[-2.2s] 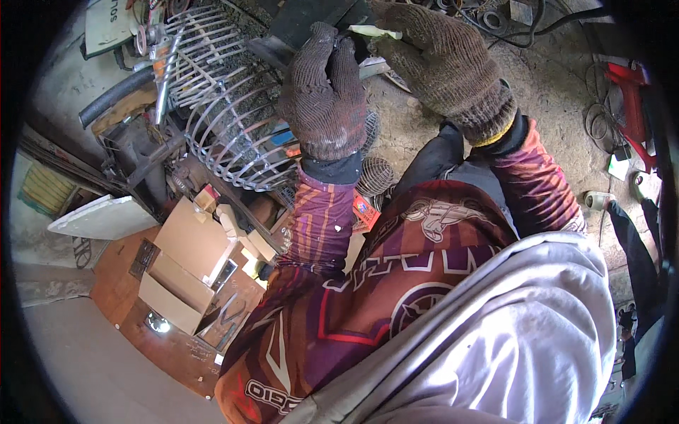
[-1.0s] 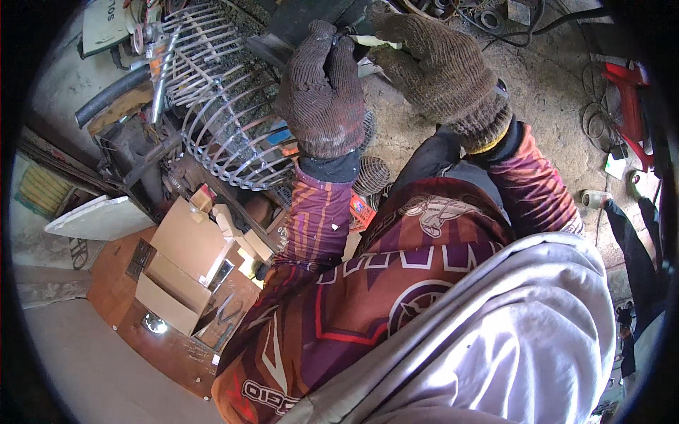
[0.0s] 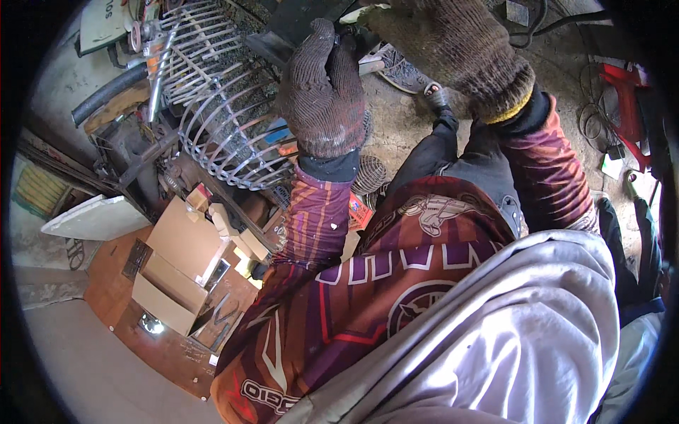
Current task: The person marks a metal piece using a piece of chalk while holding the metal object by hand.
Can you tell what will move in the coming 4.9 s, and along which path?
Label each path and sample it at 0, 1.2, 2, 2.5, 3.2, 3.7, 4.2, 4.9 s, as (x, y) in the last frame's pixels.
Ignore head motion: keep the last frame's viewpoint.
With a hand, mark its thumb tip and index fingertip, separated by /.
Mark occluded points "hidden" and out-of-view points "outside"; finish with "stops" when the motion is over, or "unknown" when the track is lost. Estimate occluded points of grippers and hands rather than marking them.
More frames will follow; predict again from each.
white chalk stick: (359, 14) (390, 23) (380, 18) (324, 11) (330, 19) (335, 19) (347, 33) (360, 51)
right hand: (383, 17)/outside (407, 30)/(398, 7) (400, 24)/(393, 2) (365, 1)/outside outside (320, 1)/outside outside (373, 74)/(364, 48)

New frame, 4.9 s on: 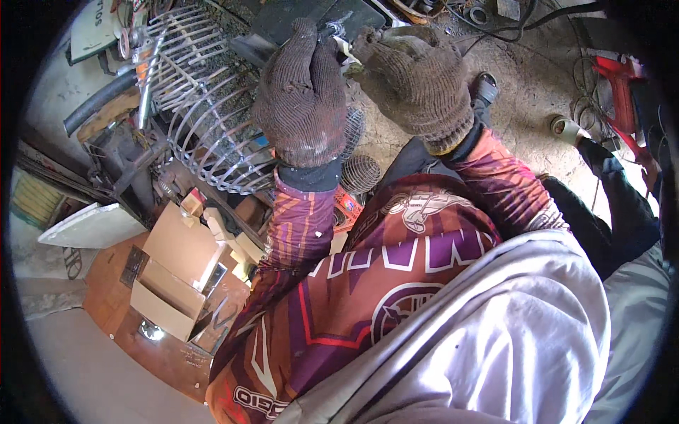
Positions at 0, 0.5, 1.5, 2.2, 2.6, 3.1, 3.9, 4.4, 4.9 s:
white chalk stick: (346, 50) (373, 49) hidden hidden hidden hidden hidden hidden hidden
small dark metal piece: (333, 28) (331, 28) (320, 91) (298, 108) (297, 109) (374, 65) (506, 137) (464, 159) (433, 150)
left hand: (330, 50)/(310, 31) (329, 46)/(304, 28) (332, 97)/(329, 72) (268, 116)/(291, 70) (261, 156)/(301, 77) (373, 108)/(383, 81) (491, 149)/(505, 134) (454, 196)/(472, 163) (424, 185)/(436, 156)
right hand: (360, 73)/(350, 47) (386, 82)/(387, 52) unknown

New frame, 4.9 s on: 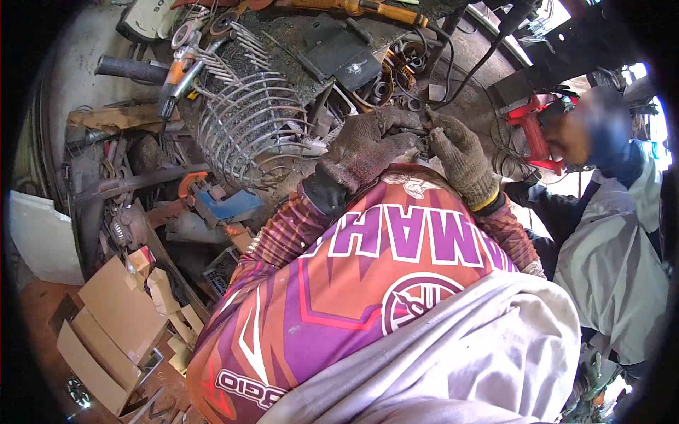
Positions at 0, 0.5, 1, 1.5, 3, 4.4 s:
left hand: (413, 139)/(416, 127) (416, 136)/(421, 120) (404, 118)/(408, 107) (416, 136)/(420, 123) (410, 144)/(409, 133) (400, 137)/(401, 132)
right hand: (430, 134)/(425, 117) (429, 141)/(426, 122) (429, 141)/(428, 128) (430, 143)/(427, 121) (425, 144)/(425, 120) (425, 148)/(425, 138)

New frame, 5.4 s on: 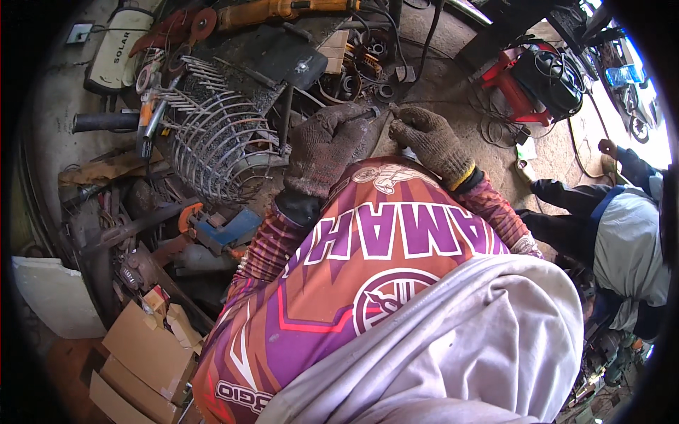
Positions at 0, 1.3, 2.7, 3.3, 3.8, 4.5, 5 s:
small dark metal piece: (367, 113) (370, 121) (480, 162) (529, 204) (538, 203) stops
left hand: (362, 125)/(359, 111) (361, 131)/(361, 118) (472, 163)/(476, 148) (526, 200)/(527, 190) (532, 197)/(530, 189) (537, 206)/(540, 194) (543, 200)/(534, 196)
right hand: (395, 128)/(394, 118) (381, 139)/(375, 121) (483, 183)/(485, 155) (529, 220)/(536, 192) (544, 221)/(547, 193) (549, 207)/(531, 200) (548, 216)/(538, 199)

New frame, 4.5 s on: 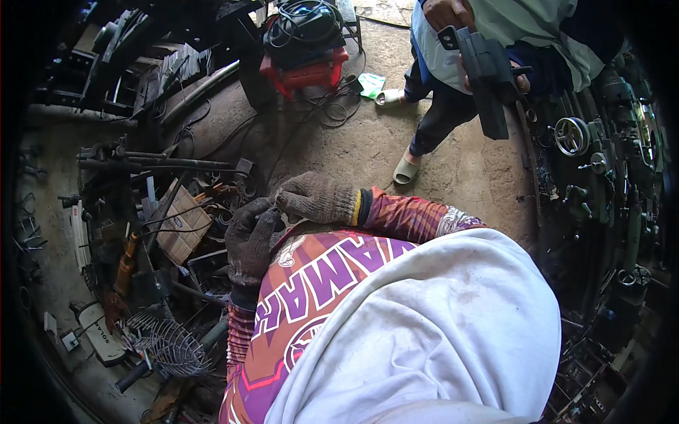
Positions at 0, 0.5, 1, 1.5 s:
small dark metal piece: (275, 209) (279, 203) (285, 195) (277, 198)
left hand: (270, 218)/(267, 204) (270, 206)/(274, 205) (284, 205)/(280, 190) (275, 210)/(270, 191)
right hand: (279, 202)/(279, 207) (289, 205)/(282, 199) (297, 197)/(285, 190) (287, 188)/(282, 198)

